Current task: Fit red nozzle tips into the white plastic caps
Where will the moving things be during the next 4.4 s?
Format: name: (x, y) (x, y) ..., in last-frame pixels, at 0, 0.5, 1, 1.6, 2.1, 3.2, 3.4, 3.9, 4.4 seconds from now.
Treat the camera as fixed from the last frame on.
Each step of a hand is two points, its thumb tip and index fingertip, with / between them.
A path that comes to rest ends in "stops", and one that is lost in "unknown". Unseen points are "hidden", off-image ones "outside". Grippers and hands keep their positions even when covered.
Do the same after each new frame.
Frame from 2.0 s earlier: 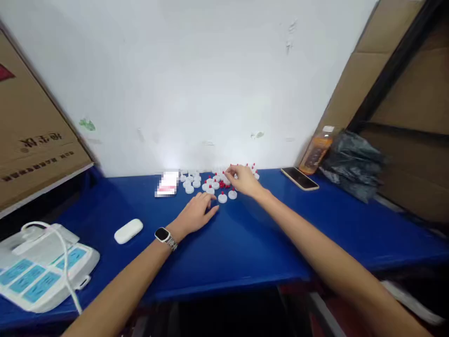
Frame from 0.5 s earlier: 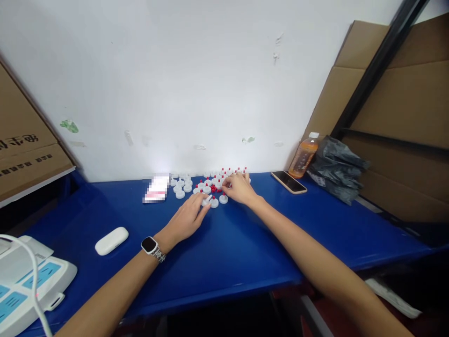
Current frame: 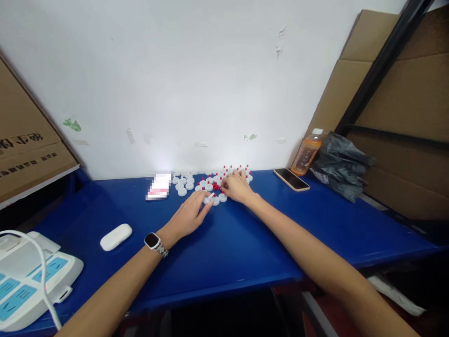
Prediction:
white plastic cap: (208, 199) (206, 198) (207, 198) (208, 195) (232, 196) stops
white plastic cap: hidden hidden hidden hidden hidden (221, 175) (219, 171) (205, 194) (206, 195)
red nozzle tip: (221, 186) (214, 184) (209, 191) (212, 190) (232, 189) (232, 190) (232, 190) hidden hidden
right hand: (222, 188)/(223, 190) (215, 185)/(215, 185) (210, 191)/(212, 195) (210, 187)/(216, 190) (235, 192)/(234, 191) (221, 170)/(220, 172) (221, 166)/(219, 168) (218, 180)/(216, 186) (223, 188)/(221, 191)

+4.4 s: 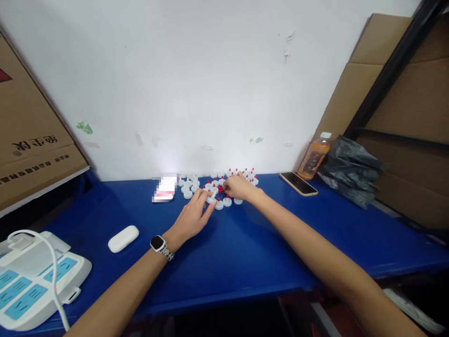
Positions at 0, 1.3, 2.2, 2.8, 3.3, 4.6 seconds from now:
white plastic cap: (212, 198) (216, 199) (214, 198) (214, 199) (213, 197) (247, 197)
red nozzle tip: (224, 188) (223, 189) (221, 194) (219, 196) (218, 196) (249, 191)
left hand: (215, 203)/(216, 197) (221, 203)/(222, 199) (216, 203)/(217, 206) (216, 203)/(217, 205) (214, 200)/(216, 202) (219, 193)/(220, 198)
right hand: (229, 191)/(226, 194) (222, 188)/(225, 189) (221, 194)/(226, 197) (221, 195)/(226, 198) (218, 198)/(223, 201) (229, 174)/(229, 174)

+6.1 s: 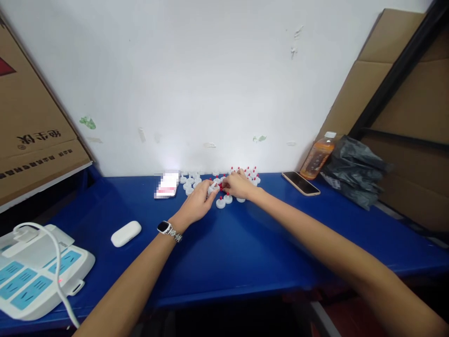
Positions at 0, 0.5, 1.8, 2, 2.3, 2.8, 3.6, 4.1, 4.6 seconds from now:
white plastic cap: (213, 189) (216, 191) (223, 194) (223, 194) (224, 194) (228, 191) (223, 201) (224, 200) hidden
red nozzle tip: (222, 186) (233, 180) (231, 183) (230, 186) (228, 187) (230, 184) (226, 195) (226, 196) hidden
left hand: (218, 190)/(217, 188) (223, 193)/(222, 189) (229, 198)/(230, 189) (229, 198)/(229, 189) (230, 198)/(231, 190) (236, 196)/(235, 181) (234, 201)/(234, 195) (232, 199)/(233, 195) (220, 193)/(222, 193)
right hand: (225, 189)/(226, 190) (232, 182)/(236, 182) (232, 183)/(232, 186) (230, 185)/(231, 190) (230, 186)/(233, 189) (230, 184)/(235, 187) (255, 180)/(253, 181) (250, 191)/(249, 191) (227, 171)/(227, 172)

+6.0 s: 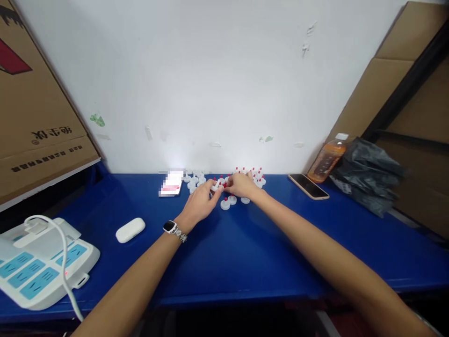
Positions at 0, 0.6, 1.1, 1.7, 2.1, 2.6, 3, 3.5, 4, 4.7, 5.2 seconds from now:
white plastic cap: (215, 187) (218, 188) (225, 194) (230, 197) (232, 192) (240, 192) (237, 191) (234, 194) stops
white plastic cap: hidden hidden hidden hidden hidden hidden hidden hidden (207, 173) (209, 174) (211, 192)
red nozzle tip: hidden (227, 184) (236, 183) (233, 189) (237, 184) (238, 185) (236, 185) (233, 188) hidden hidden hidden
left hand: (222, 189)/(219, 190) (224, 190)/(221, 192) (234, 197)/(232, 196) (235, 202)/(231, 202) (240, 198)/(237, 190) (227, 189)/(227, 188) (211, 182)/(214, 182) (206, 198)/(204, 204) (203, 203)/(202, 207) (206, 188)/(204, 184) (216, 192)/(213, 198)
right hand: (226, 189)/(230, 191) (228, 188)/(229, 189) (237, 184)/(235, 184) (232, 189)/(236, 192) (238, 183)/(241, 186) (238, 187)/(238, 188) (234, 187)/(235, 189) (233, 183)/(233, 184) (207, 171)/(210, 169) (210, 170)/(210, 171) (229, 183)/(229, 185)

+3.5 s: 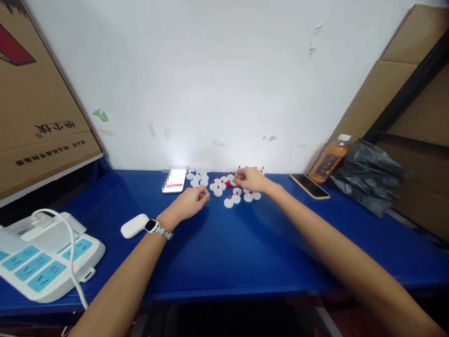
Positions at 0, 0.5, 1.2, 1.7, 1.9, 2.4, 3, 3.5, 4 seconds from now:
white plastic cap: hidden (210, 171) (212, 171) (214, 189) (216, 190) (218, 190) (224, 195) stops
left hand: (210, 195)/(207, 201) (207, 200)/(206, 204) (211, 185)/(208, 181) (221, 189)/(217, 195) (223, 192)/(218, 197) (224, 193)/(220, 198) (231, 199)/(230, 198) (230, 200)/(229, 200) (232, 199)/(232, 197)
right hand: (236, 181)/(236, 182) (210, 168)/(212, 167) (214, 167)/(214, 169) (233, 181)/(232, 182) (232, 186)/(229, 187) (230, 183)/(230, 185) (231, 188)/(233, 192) stops

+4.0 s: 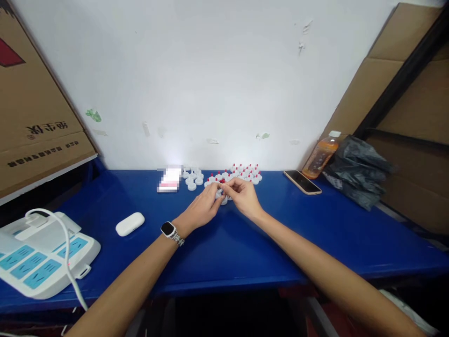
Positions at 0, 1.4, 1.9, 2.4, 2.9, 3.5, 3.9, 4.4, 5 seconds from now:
white plastic cap: (219, 193) (239, 187) hidden hidden hidden hidden hidden hidden hidden
white plastic cap: hidden (199, 176) (201, 175) (212, 181) (210, 185) (211, 184) (214, 186) (215, 187) (221, 194)
red nozzle tip: hidden hidden hidden hidden hidden (225, 176) (230, 176) (224, 178) (224, 185)
left hand: (225, 196)/(225, 194) (201, 199)/(198, 204) (201, 199)/(198, 203) (217, 186)/(214, 175) (216, 187)/(214, 186) (215, 189)/(215, 187) (220, 191)/(219, 190) (220, 191)/(219, 189) (225, 199)/(221, 201)
right hand: (221, 185)/(224, 190) (216, 174)/(219, 176) (202, 171)/(202, 173) (215, 174)/(216, 175) (224, 177)/(225, 178) (225, 174)/(226, 176) (229, 175)/(231, 181) (227, 177)/(229, 184) (224, 181)/(231, 188)

